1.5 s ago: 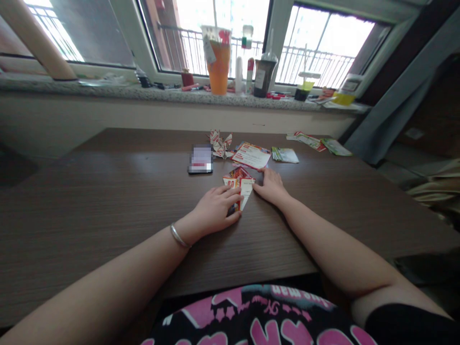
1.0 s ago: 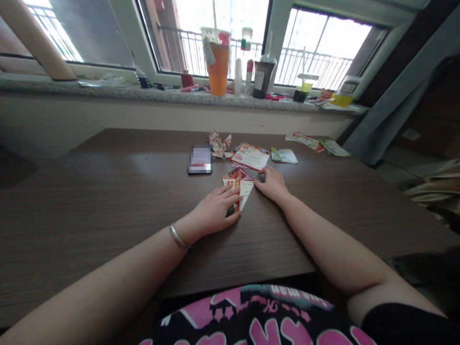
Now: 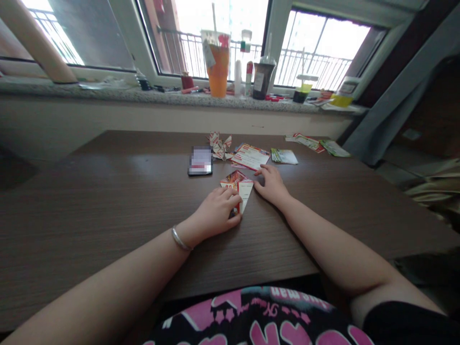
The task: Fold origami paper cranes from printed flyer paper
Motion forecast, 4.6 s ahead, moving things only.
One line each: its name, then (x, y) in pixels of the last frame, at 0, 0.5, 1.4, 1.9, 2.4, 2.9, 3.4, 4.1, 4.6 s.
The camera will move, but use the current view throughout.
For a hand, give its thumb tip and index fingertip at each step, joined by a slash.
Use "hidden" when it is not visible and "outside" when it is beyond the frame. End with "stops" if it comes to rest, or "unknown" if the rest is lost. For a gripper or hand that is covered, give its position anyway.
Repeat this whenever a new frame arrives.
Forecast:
left hand: (241, 215)/(242, 207) (237, 212)/(239, 195) (238, 218)/(235, 189) (235, 220)/(237, 193) (234, 220)/(240, 203) (235, 220)/(237, 204) (232, 202)/(232, 197) (232, 210)/(238, 205) (233, 213)/(244, 202)
right hand: (255, 183)/(254, 176) (244, 202)/(239, 188) (242, 205)/(237, 180) (249, 191)/(245, 176) (253, 195)/(245, 193) (250, 201)/(239, 198) (251, 201)/(239, 197) (251, 199)/(239, 194) (252, 204)/(245, 202)

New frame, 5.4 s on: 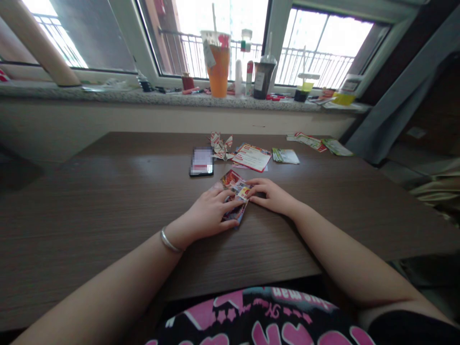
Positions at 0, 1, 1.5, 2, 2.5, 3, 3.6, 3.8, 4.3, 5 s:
left hand: (239, 223)/(246, 203) (239, 225)/(242, 203) (239, 225)/(241, 199) (239, 218)/(240, 197) (240, 215)/(235, 193) (239, 213)/(232, 189) (238, 218)/(236, 179) (236, 211)/(237, 174) (237, 204)/(238, 167) (236, 191)/(237, 187)
right hand: (250, 199)/(248, 198) (251, 191)/(254, 192) (251, 190)/(252, 192) (255, 186)/(252, 181) (255, 189)/(251, 184) (255, 190)/(252, 184) (256, 183)/(257, 176) (256, 183)/(257, 175) (251, 187)/(247, 180) (249, 187)/(246, 178)

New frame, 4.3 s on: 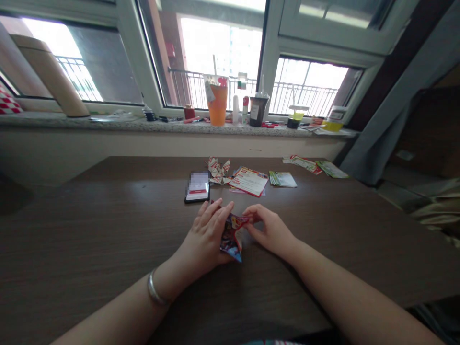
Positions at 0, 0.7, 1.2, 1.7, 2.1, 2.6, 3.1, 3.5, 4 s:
partly folded colorful flyer paper: (232, 232) (230, 229) (231, 228) (231, 215) (235, 213) (234, 214) (235, 216) (230, 217) (230, 215)
left hand: (233, 246)/(234, 206) (232, 233)/(233, 228) (231, 230)/(230, 229) (226, 226)/(232, 221) (223, 219)/(226, 217) (223, 221)/(223, 219) (222, 226)/(224, 226) (220, 226)/(218, 227) (220, 225)/(215, 225)
right hand: (248, 226)/(243, 219) (245, 228)/(242, 218) (238, 229)/(235, 227) (243, 222)/(239, 220) (246, 219)/(241, 217) (249, 219)/(241, 216) (247, 221)/(245, 213) (246, 222)/(245, 219) (246, 224)/(244, 221)

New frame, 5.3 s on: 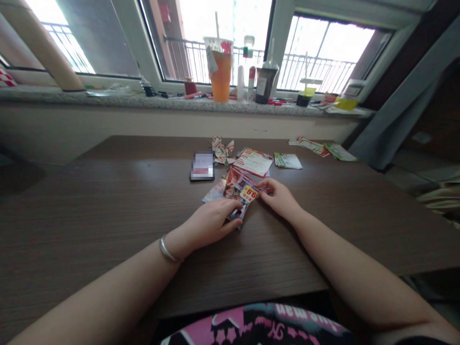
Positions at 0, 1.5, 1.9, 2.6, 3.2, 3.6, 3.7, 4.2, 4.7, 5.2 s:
partly folded colorful flyer paper: (236, 195) (235, 186) (237, 185) (236, 185) (236, 185) stops
left hand: (239, 221)/(242, 210) (243, 219)/(255, 207) (247, 215)/(252, 201) (245, 214)/(252, 198) (243, 212)/(251, 201) (244, 212)/(254, 200) (244, 212)/(253, 200) (243, 212)/(252, 200) (242, 215)/(249, 198) (241, 216)/(250, 195)
right hand: (260, 194)/(256, 189) (256, 189)/(252, 192) (258, 183)/(256, 186) (255, 184)/(254, 186) (256, 185)/(253, 187) (256, 184)/(253, 186) (255, 184)/(253, 185) (255, 181)/(254, 181) (250, 188)/(253, 189) (252, 186)/(251, 183)

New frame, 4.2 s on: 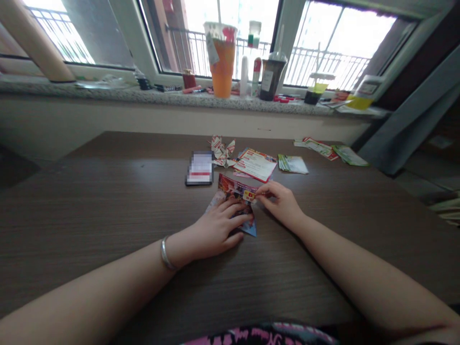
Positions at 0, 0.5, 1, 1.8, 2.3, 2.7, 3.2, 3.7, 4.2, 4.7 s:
left hand: (243, 235)/(254, 219) (241, 239)/(251, 217) (240, 239)/(252, 214) (238, 223)/(239, 186) (245, 230)/(231, 177) (239, 217)/(233, 178) (236, 209)/(234, 184) (237, 207)/(237, 206) (238, 209)/(239, 206) (234, 206)/(236, 206)
right hand: (258, 196)/(257, 196) (252, 204)/(255, 204) (255, 200)/(254, 197) (253, 196)/(253, 196) (250, 202)/(252, 202) (252, 203)/(249, 206) stops

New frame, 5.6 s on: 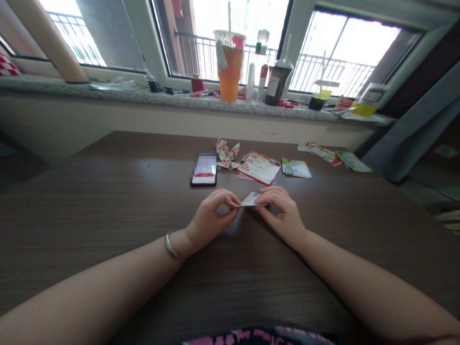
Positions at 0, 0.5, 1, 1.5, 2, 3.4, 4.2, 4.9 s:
left hand: (238, 207)/(233, 211) (237, 209)/(233, 215) (242, 213)/(241, 218) (243, 213)/(244, 217) (245, 215)/(244, 219) (243, 215)/(240, 219) (233, 206)/(238, 205) (229, 200)/(233, 197)
right hand: (257, 206)/(255, 206) (259, 203)/(257, 204) (256, 211)/(253, 211) (252, 214)/(251, 215) (252, 216)/(250, 217) (256, 211)/(254, 215) (262, 208)/(260, 212) (258, 207)/(256, 209)

